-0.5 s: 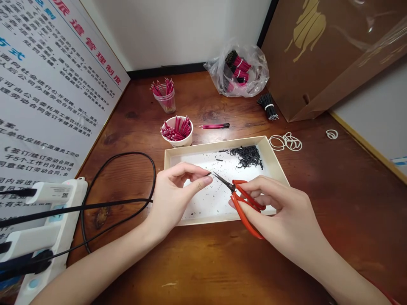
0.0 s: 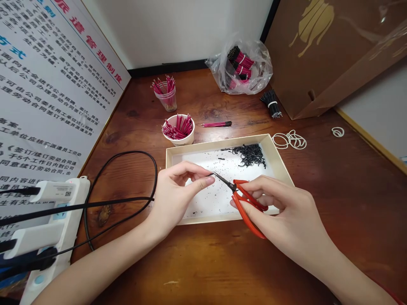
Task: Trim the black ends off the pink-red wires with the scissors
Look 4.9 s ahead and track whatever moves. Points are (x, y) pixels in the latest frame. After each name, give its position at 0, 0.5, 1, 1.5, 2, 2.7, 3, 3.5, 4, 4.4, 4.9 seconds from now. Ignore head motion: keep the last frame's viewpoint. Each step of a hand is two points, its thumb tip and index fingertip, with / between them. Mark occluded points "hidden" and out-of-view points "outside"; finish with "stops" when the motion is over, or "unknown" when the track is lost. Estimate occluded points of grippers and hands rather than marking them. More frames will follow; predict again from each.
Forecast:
right hand: (241, 199)/(243, 203) (241, 197)/(242, 205) (240, 199)/(247, 203) (240, 198)/(244, 204) (242, 198)/(248, 210) stops

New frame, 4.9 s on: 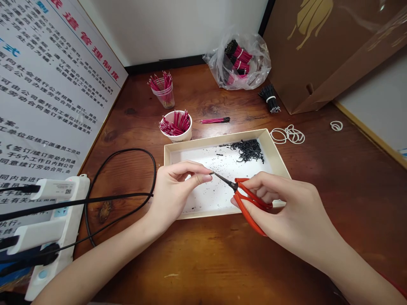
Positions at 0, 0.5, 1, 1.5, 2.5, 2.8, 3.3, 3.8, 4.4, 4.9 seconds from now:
red-handled scissors: (244, 196) (245, 196) (244, 196) (244, 196) (243, 197) (243, 197) (244, 197) (243, 197) (244, 196) (247, 188)
left hand: (212, 176)/(214, 173) (212, 176)/(213, 174) (212, 176)/(214, 175) (212, 176)/(212, 175) (213, 176)/(213, 176) (213, 177)/(213, 176) (213, 177)/(214, 177) (213, 176)/(213, 175) (213, 176)/(213, 176) (208, 165)/(204, 168)
right hand: (241, 195)/(245, 201) (242, 195)/(246, 205) (242, 195)/(247, 202) (241, 195)/(248, 203) (241, 195)/(247, 204) (243, 196)/(248, 204) (242, 196)/(247, 203) (240, 195)/(247, 203) (242, 196)/(247, 206) (243, 187)/(245, 189)

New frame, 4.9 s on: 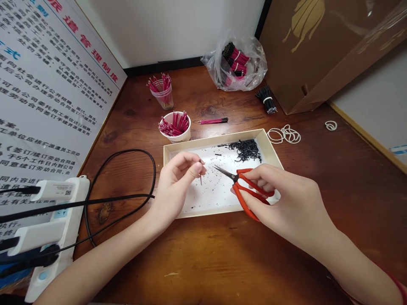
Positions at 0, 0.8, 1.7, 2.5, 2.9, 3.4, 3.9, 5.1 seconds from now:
red-handled scissors: (245, 186) (251, 180) (248, 187) (242, 188) (242, 190) (244, 188) (241, 190) (241, 191)
pink-red wire with black end: (201, 173) (185, 169) (202, 172) stops
left hand: (207, 164)/(203, 168) (216, 169)/(201, 176) (214, 168)/(214, 162) (209, 170)/(221, 165) (208, 170)/(220, 165) (208, 170)/(215, 163) (208, 170)/(214, 169) (208, 169)/(216, 169)
right hand: (241, 186)/(243, 187) (249, 178)/(248, 180) (240, 185)/(245, 183) (240, 186)/(241, 190) (238, 186)/(240, 191) (240, 186)/(245, 190) (240, 188)/(242, 193) (238, 189)/(240, 193)

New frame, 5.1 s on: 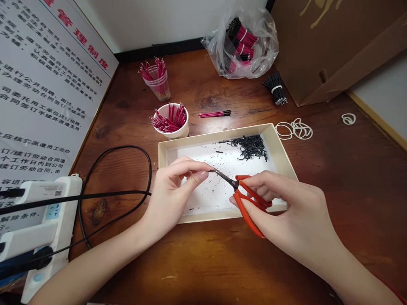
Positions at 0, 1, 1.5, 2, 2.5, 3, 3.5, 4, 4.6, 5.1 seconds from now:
red-handled scissors: (244, 196) (244, 196) (246, 194) (245, 197) (245, 197) (245, 197) (252, 192) (253, 188) (260, 195) (245, 199)
pink-red wire with black end: (200, 173) (200, 172) (200, 173) (199, 173) (200, 173) (200, 173) (204, 174) (210, 201) (205, 193) (200, 176)
left hand: (208, 170)/(216, 171) (208, 171)/(218, 171) (208, 171)/(217, 172) (207, 170)/(218, 173) (206, 171)/(217, 175) (207, 170)/(217, 175) (214, 173)/(212, 171) (215, 175)/(210, 182) (221, 181)/(209, 180) (214, 176)/(213, 173)
right hand: (241, 194)/(244, 199) (242, 194)/(245, 199) (242, 194)/(247, 200) (239, 194)/(245, 198) (242, 194)/(246, 200) (239, 195)/(246, 200) (239, 190)/(253, 195) (238, 186)/(250, 189) (244, 186)/(254, 189) (240, 196)/(242, 197)

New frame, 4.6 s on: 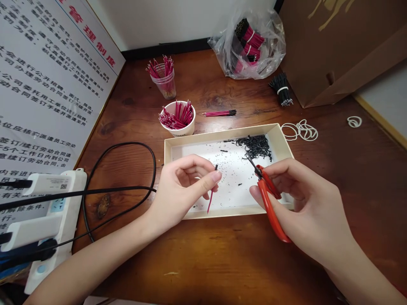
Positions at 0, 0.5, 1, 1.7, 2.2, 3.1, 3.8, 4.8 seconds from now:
red-handled scissors: (266, 193) (250, 197) (251, 198) (256, 192) (297, 192) (268, 198) (249, 188) (245, 189)
pink-red wire with black end: (212, 189) (207, 172) (209, 172) (205, 169) (206, 169) (209, 169) (207, 167) (204, 166)
left hand: (228, 178)/(216, 177) (221, 173)/(220, 169) (219, 173)/(222, 170) (219, 171)/(217, 170) (219, 173)/(218, 170) (221, 172)/(218, 171) (216, 166)/(216, 166) (214, 167)/(215, 166)
right hand: (251, 184)/(261, 187) (245, 194)/(248, 194) (243, 195)/(248, 197) (245, 188)/(254, 192) (284, 180)/(296, 182) (261, 191)/(268, 186) (249, 186)/(247, 182) (243, 187)/(242, 186)

